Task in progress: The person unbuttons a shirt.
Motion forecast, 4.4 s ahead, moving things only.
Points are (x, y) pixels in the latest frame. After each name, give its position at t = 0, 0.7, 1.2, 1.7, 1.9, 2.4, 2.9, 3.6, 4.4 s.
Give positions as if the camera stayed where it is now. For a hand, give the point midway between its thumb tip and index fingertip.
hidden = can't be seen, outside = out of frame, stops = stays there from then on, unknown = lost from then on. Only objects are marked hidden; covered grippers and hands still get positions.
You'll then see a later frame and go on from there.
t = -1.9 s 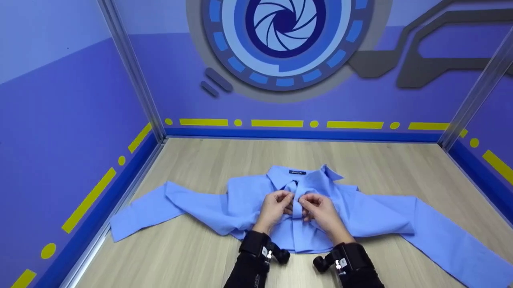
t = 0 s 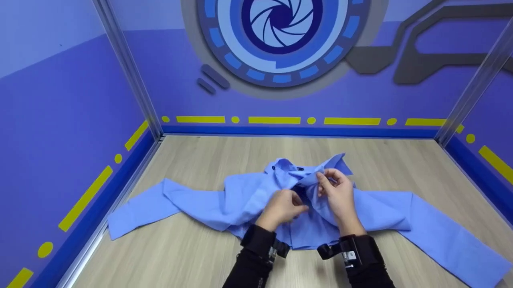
light blue button-up shirt: (301, 205) (299, 201) (295, 200) (296, 203) (295, 205) (297, 210) stops
right hand: (321, 177) (318, 177) (299, 176) (308, 184) (297, 182) (301, 188) (297, 202) stops

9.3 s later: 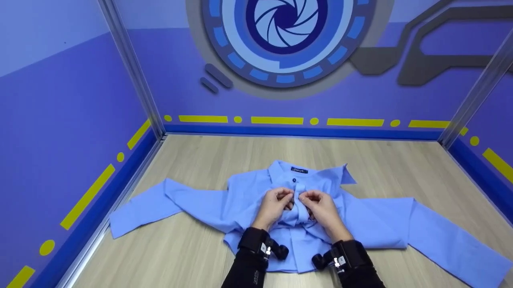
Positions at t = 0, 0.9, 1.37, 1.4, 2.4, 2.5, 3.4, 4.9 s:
left hand: (297, 197) (296, 191) (280, 179) (281, 178) (304, 198) (305, 199) (297, 193) (299, 200)
right hand: (302, 199) (308, 193) (329, 183) (328, 182) (329, 180) (329, 179) (299, 193) (302, 198)

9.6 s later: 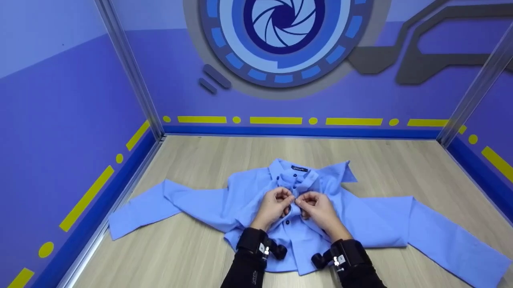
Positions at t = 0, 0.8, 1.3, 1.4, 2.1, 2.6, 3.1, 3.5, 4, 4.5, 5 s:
left hand: (296, 199) (297, 199) (296, 198) (296, 198) (296, 197) (276, 181) (269, 184) (273, 178) (301, 204) (299, 203) (299, 198)
right hand: (300, 203) (300, 201) (300, 201) (300, 201) (300, 204) (316, 189) (321, 189) (319, 189) (318, 189) (322, 185) (302, 196)

